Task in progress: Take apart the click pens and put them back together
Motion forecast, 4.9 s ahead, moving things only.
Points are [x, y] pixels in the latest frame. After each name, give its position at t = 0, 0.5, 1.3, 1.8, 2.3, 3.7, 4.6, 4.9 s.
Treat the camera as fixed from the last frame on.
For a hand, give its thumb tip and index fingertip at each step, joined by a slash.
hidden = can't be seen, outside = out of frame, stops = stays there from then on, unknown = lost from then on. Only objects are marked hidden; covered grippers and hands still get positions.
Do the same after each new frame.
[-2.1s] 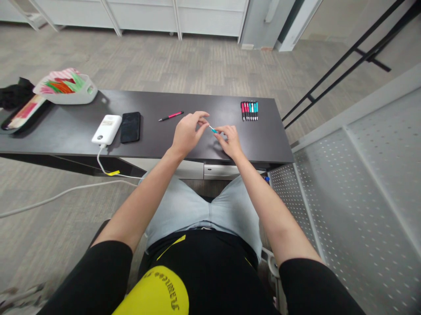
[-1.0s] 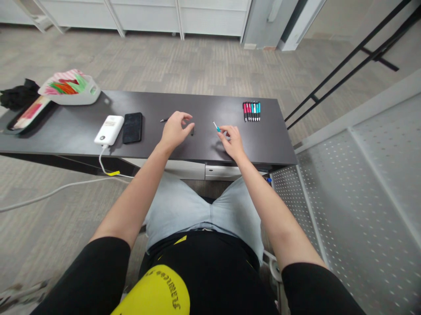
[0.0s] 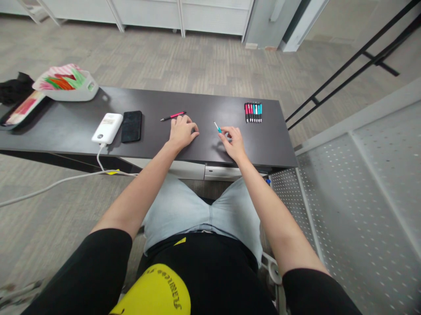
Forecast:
black pen grip section: [193, 132] [193, 132] [193, 132] hidden hidden [195, 129] [201, 127] [201, 129]
left hand: [196, 134]/[197, 134] [202, 123]/[201, 123] [199, 124]/[201, 120] [203, 129]/[207, 127] [204, 130]/[206, 128] [196, 132]/[194, 132] [197, 131]/[198, 128] [197, 132]/[199, 130]

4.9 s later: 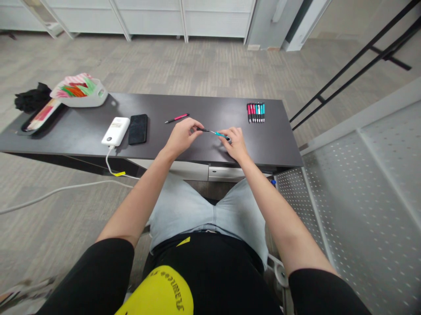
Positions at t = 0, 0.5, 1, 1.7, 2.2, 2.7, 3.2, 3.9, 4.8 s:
teal click pen: [220, 135] [218, 137] [217, 137] [217, 138] [216, 140] [216, 142] [215, 142] [219, 139] [219, 138]
black pen grip section: [204, 130] [208, 135] [208, 135] [209, 138] [209, 140] [210, 141] [210, 142] [211, 137] [212, 137]
left hand: [200, 133]/[202, 132] [206, 138]/[205, 136] [208, 139]/[206, 136] [211, 140]/[200, 136] [208, 142]/[200, 137] [210, 143]/[201, 138] [212, 143]/[201, 139] [205, 143]/[197, 134] [207, 137]/[206, 136]
right hand: [218, 136]/[214, 136] [217, 138]/[213, 136] [217, 139]/[213, 137] [215, 138]/[213, 139] [214, 140]/[216, 144] [212, 143]/[214, 143] [213, 141]/[216, 149] [213, 139]/[217, 143] [215, 140]/[216, 142]

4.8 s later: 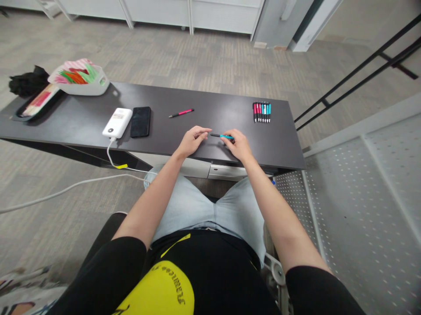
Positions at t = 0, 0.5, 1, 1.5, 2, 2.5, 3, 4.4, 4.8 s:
left hand: [211, 134]/[210, 133] [214, 137]/[208, 137] [214, 139]/[207, 139] [211, 138]/[207, 137] [210, 134]/[207, 140] [210, 134]/[209, 141] [211, 134]/[208, 142] [214, 142]/[213, 143] [210, 134]/[209, 143]

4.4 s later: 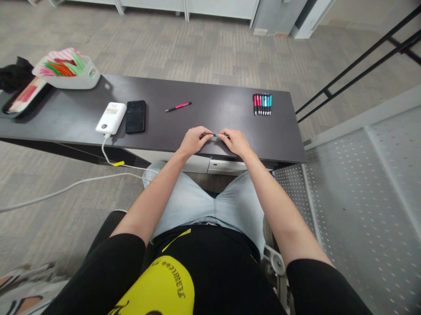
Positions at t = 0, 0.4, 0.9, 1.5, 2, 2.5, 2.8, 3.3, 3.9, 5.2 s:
teal click pen: [218, 135] [220, 133] [223, 132] [263, 115] [277, 104] [273, 106] stops
pink click pen: [178, 107] [178, 107] [178, 107] [178, 107] [178, 107] [178, 107] [178, 107] [178, 107] [178, 106] [221, 132]
black pen grip section: [213, 135] [214, 132] [215, 131] [252, 120] [275, 113] stops
black pen grip section: [171, 109] [171, 109] [171, 109] [171, 109] [171, 109] [171, 109] [171, 109] [171, 109] hidden [215, 129]
left hand: [213, 136]/[212, 138] [209, 128]/[208, 137] [209, 131]/[209, 137] [215, 140]/[212, 139] [217, 143]/[215, 139] [217, 143]/[215, 140] [217, 143]/[216, 139] [217, 142]/[215, 138] [179, 111]/[173, 107] [217, 128]/[213, 129]
right hand: [214, 133]/[217, 140] [218, 133]/[219, 136] [216, 132]/[224, 134] [257, 111]/[259, 114] [272, 104]/[279, 102] [272, 107]/[276, 105] [273, 107]/[277, 106] [271, 106]/[272, 108] [249, 137]/[248, 134] [222, 132]/[219, 138]

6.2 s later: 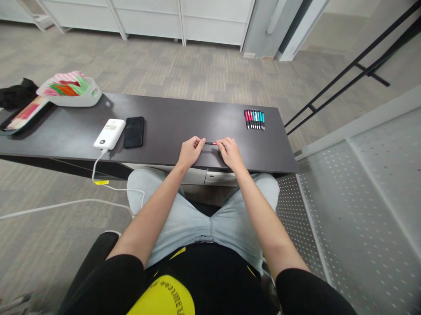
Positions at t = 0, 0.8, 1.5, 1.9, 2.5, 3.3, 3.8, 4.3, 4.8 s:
pink click pen: [214, 144] [217, 143] [217, 142] [216, 145] [219, 141] [216, 144] [216, 145] [220, 143] [224, 143]
black pen grip section: [209, 144] [211, 140] [211, 140] [212, 141] [212, 137] [208, 143] [209, 145] [205, 142] [200, 140]
left hand: [208, 138]/[201, 147] [198, 135]/[197, 138] [193, 139]/[194, 130] [213, 141]/[213, 137] [220, 131]/[216, 138] [211, 145]/[208, 145] [210, 140]/[203, 150] [206, 139]/[203, 146] [201, 140]/[198, 142]
right hand: [216, 144]/[210, 146] [217, 144]/[215, 145] [217, 143]/[216, 146] [217, 144]/[214, 150] [216, 144]/[217, 147] [212, 146]/[210, 146] [213, 146]/[211, 148] [217, 144]/[215, 145] [218, 143]/[218, 139]

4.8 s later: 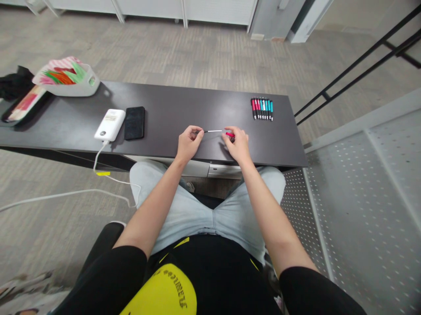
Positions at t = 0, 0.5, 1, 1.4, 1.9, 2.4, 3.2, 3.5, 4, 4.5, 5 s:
black pen grip section: [203, 131] [201, 130] [204, 140] [203, 135] [200, 128] stops
left hand: [204, 131]/[201, 133] [202, 128]/[197, 132] [207, 146]/[203, 139] [203, 151]/[214, 137] [200, 134]/[204, 117] [200, 135]/[203, 120] [199, 120]/[200, 120] [204, 127]/[206, 131] [206, 135]/[209, 132] [204, 132]/[208, 134] [206, 132]/[209, 127]

